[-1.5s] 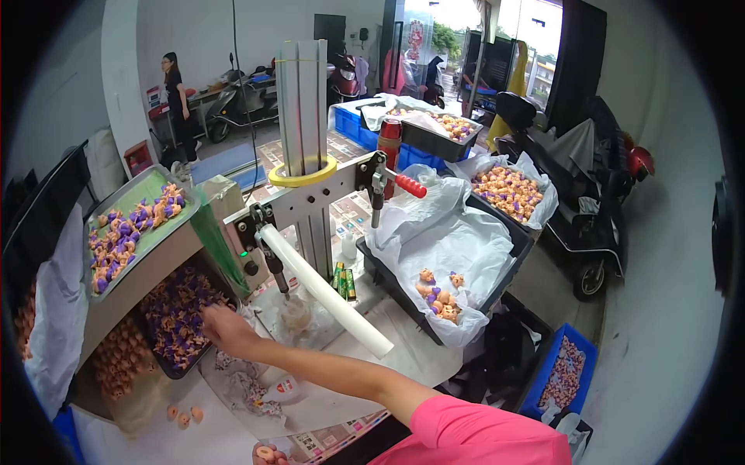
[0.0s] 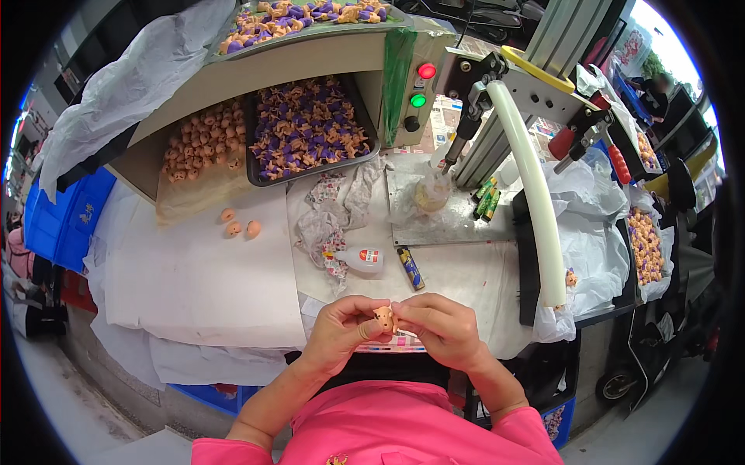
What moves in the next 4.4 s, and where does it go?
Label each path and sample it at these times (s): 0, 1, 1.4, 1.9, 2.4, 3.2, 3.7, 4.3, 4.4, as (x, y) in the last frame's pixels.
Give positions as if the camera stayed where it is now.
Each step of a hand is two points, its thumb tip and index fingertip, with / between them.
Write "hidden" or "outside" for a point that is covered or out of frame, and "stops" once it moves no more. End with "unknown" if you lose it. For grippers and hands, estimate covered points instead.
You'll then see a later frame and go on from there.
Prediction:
white press lever handle: (531, 186) outside (480, 24) (480, 24) (480, 24) (492, 2) (550, 183) (541, 184) (541, 184)
small doll with purple outfit: (432, 193) (432, 193) (447, 203) (396, 175) (396, 175) (396, 175) (391, 173) (394, 188) (400, 199)
small doll with purple outfit: (385, 317) (376, 314) (340, 308) (352, 298) (420, 200) (439, 197) (435, 192) stops
left hand: (381, 324)/(386, 307) (410, 331)/(416, 325) (378, 329)/(384, 326) (367, 309)/(373, 296) (444, 209)/(441, 208) (454, 205)/(448, 194) (397, 199)/(402, 179) (403, 193)/(406, 186) (406, 202)/(408, 195)
right hand: (408, 321)/(400, 307) (602, 23)/(602, 1) (489, 212)/(492, 208) (458, 222)/(459, 208) (473, 243)/(473, 234) (525, 10)/(533, 6) (566, 245)/(582, 204) (455, 294)/(456, 275) (455, 290)/(458, 269)

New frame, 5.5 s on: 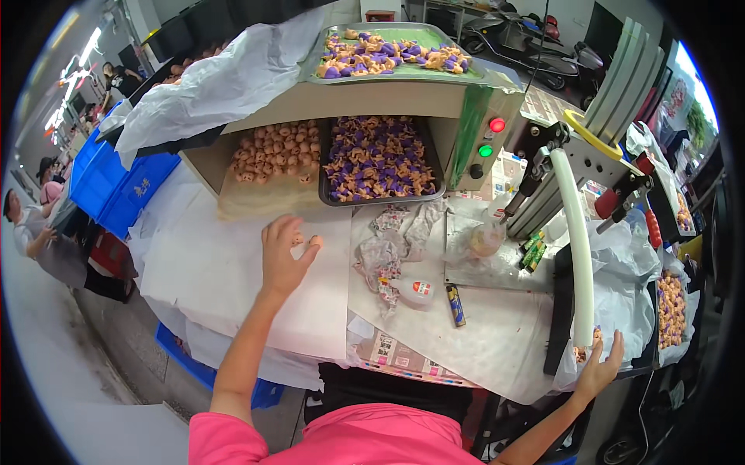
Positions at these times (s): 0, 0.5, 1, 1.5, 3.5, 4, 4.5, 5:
white glue bottle with yellow nozzle: (414, 291) (411, 289) (432, 311) (475, 344) (463, 353) (463, 349) (408, 287) (406, 278)
peach doll head: (315, 242) (316, 244) (363, 300) (405, 323) (403, 328) (399, 327) (374, 326) (348, 323)
peach doll head: hidden hidden (352, 316) (386, 325) hidden hidden (362, 335) (331, 332)
peach doll head: (297, 239) (319, 282) (346, 332) (377, 351) (376, 353) (373, 351) (351, 352) (327, 351)
left hand: (313, 245)/(305, 225) (323, 258)/(322, 242) (345, 294)/(358, 285) (395, 320)/(408, 307) (392, 322)/(405, 311) (388, 320)/(402, 309) (349, 312)/(372, 312) (311, 310)/(334, 308)
right hand: (604, 344)/(617, 332) (419, 304)/(424, 284) (416, 317)/(425, 295) (450, 343)/(472, 327) (441, 343)/(459, 332) (442, 337)/(460, 328) (395, 288)/(407, 273) (360, 185)/(354, 176)

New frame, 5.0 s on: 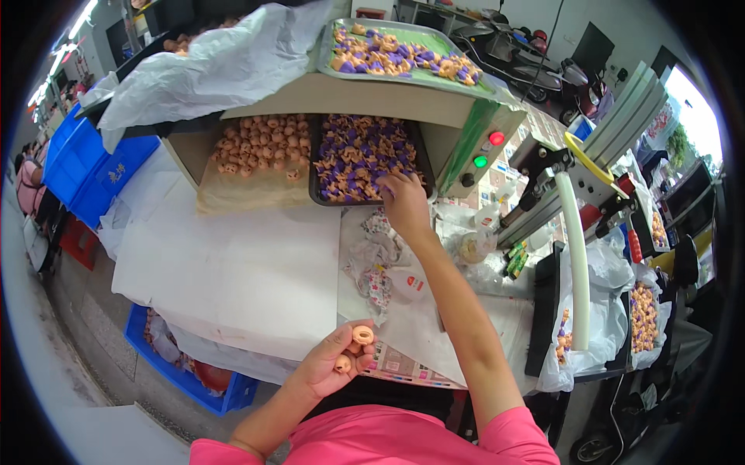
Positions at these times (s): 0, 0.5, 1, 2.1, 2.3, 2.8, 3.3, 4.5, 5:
white glue bottle with yellow nozzle: (406, 281) (406, 281) (406, 281) (406, 281) (406, 281) (406, 281) (406, 281) (407, 289) (446, 345)
peach doll head: (363, 335) (333, 325) (389, 324) (407, 339) (412, 339) (399, 336) (125, 116) hidden hidden
peach doll head: (354, 346) hidden hidden hidden hidden hidden hidden (372, 337) (385, 335)
peach doll head: (342, 364) (313, 359) (367, 328) (385, 340) (392, 338) (382, 339) hidden (356, 361) (363, 361)
purple and peach doll body: hidden (380, 196) (404, 327) (414, 341) (418, 341) (409, 336) (443, 320) (414, 323) (414, 323)
left hand: (343, 328)/(366, 324) (320, 327)/(336, 311) (385, 327)/(391, 316) (411, 343)/(410, 337) (414, 342)/(414, 337) (406, 345)/(407, 331) (131, 120)/(136, 108) (359, 324)/(376, 326) (377, 336)/(386, 322)
right hand: (387, 193)/(382, 184) (367, 201)/(368, 189) (406, 328)/(403, 312) (424, 344)/(425, 330) (429, 343)/(428, 329) (419, 339)/(414, 328) (456, 330)/(453, 315) (413, 303)/(420, 281) (430, 350)/(445, 334)

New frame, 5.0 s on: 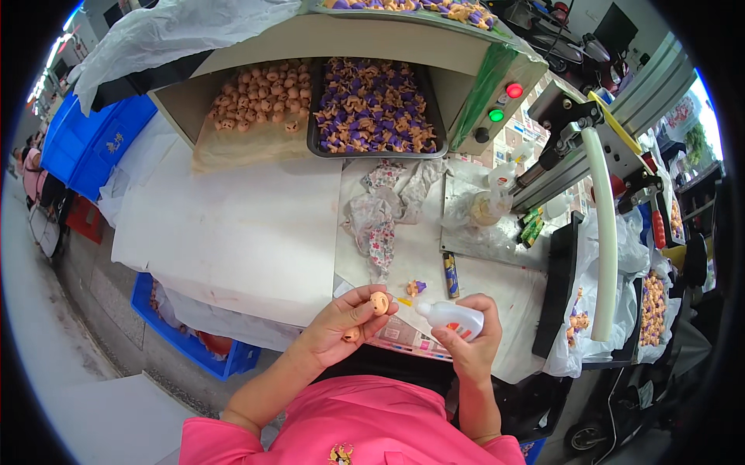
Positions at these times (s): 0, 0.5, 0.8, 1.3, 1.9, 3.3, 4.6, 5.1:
white press lever handle: (605, 230) (605, 230) (605, 230) (605, 230) (605, 230) (605, 230) (605, 230) (598, 63)
white glue bottle with yellow nozzle: (453, 319) (450, 330) (452, 334) (449, 340) (450, 339) (410, 252) stops
peach doll head: (380, 303) (395, 307) (391, 307) (393, 307) (393, 310) (393, 313) (419, 324) (430, 329)
peach doll head: (352, 334) (364, 340) (361, 339) (363, 340) (364, 342) (362, 344) (386, 348) (397, 362)
purple and peach doll body: (416, 288) (416, 288) (416, 288) (416, 288) (416, 288) (424, 304) stops
left hand: (370, 304)/(383, 287) (384, 312)/(395, 292) (382, 313)/(391, 293) (387, 318)/(393, 292) (387, 318)/(393, 294) (385, 315)/(394, 300) (411, 325)/(417, 312) (422, 333)/(433, 317)
right hand: (432, 328)/(453, 308) (436, 340)/(460, 321) (438, 340)/(460, 323) (436, 346)/(459, 331) (439, 344)/(461, 330) (429, 308)/(434, 298) (468, 305)/(472, 291) (667, 102)/(659, 84)

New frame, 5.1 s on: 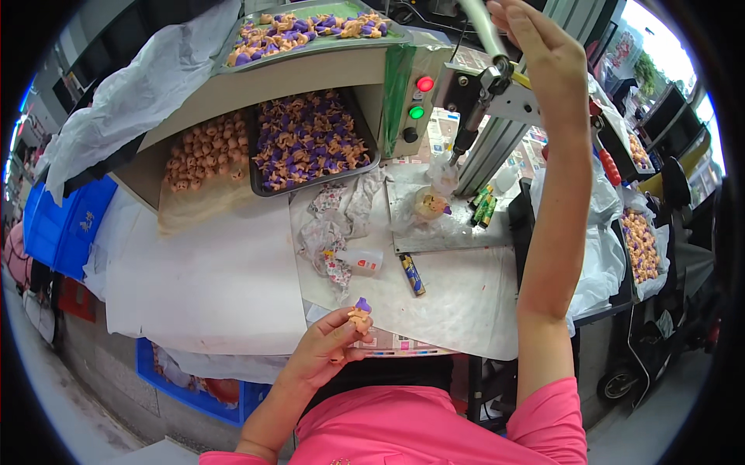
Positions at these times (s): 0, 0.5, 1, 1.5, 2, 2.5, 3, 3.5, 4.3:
white press lever handle: (480, 23) (458, 34) stops
peach doll head: (360, 322) (355, 306) (402, 285) (432, 286) (442, 292) (429, 299) (350, 295) hidden hidden
peach doll head: (336, 357) (333, 341) hidden hidden hidden hidden hidden hidden (301, 298)
purple and peach doll body: (363, 307) (352, 293) (402, 274) (446, 285) (455, 294) (439, 297) (410, 288) (414, 302) (370, 291)
left hand: (350, 326)/(362, 311) (350, 311)/(356, 293) (403, 294)/(405, 274) (435, 293)/(444, 276) (435, 298)/(451, 281) (429, 305)/(432, 292) (356, 303)/(342, 285) unknown
right hand: (523, 21)/(513, 8) (446, 209)/(451, 198) (574, 257)/(579, 247) (453, 298)/(455, 278) (446, 303)/(453, 284) (442, 291)/(439, 286) (421, 287)/(420, 281) (422, 303)/(421, 295) (368, 295)/(369, 278)

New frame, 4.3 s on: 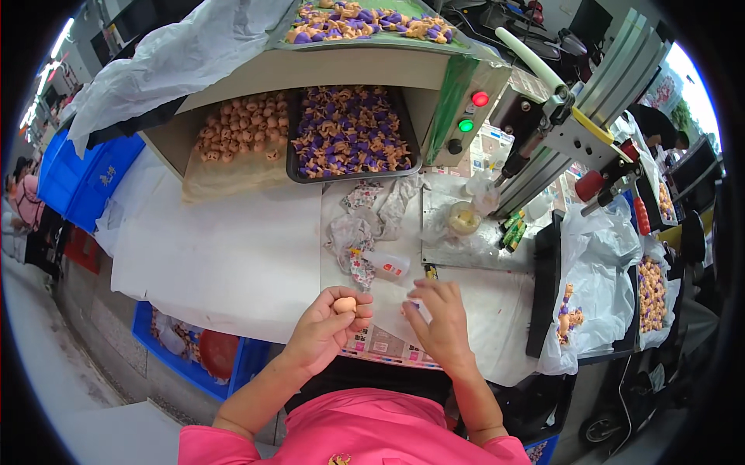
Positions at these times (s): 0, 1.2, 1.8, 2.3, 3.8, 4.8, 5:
white glue bottle with yellow nozzle: (389, 266) (445, 334) (442, 340) (441, 342) (381, 267) (391, 261) (391, 261)
peach doll head: (345, 305) (365, 311) (365, 311) (368, 310) (317, 314) (380, 333) (382, 336)
purple and peach doll body: (413, 307) (396, 304) (396, 304) (396, 304) hidden (395, 334) (396, 336)
left hand: (354, 315)/(357, 294) (354, 313)/(368, 293) (356, 316)/(364, 296) (362, 323)/(363, 299) (308, 321)/(311, 301) (373, 334)/(382, 320) (377, 338)/(383, 323)
right hand: (410, 310)/(415, 294) (411, 345)/(434, 325) (409, 345)/(432, 329) (411, 345)/(432, 331) (370, 276)/(381, 259) (396, 340)/(398, 325) (398, 342)/(399, 328)

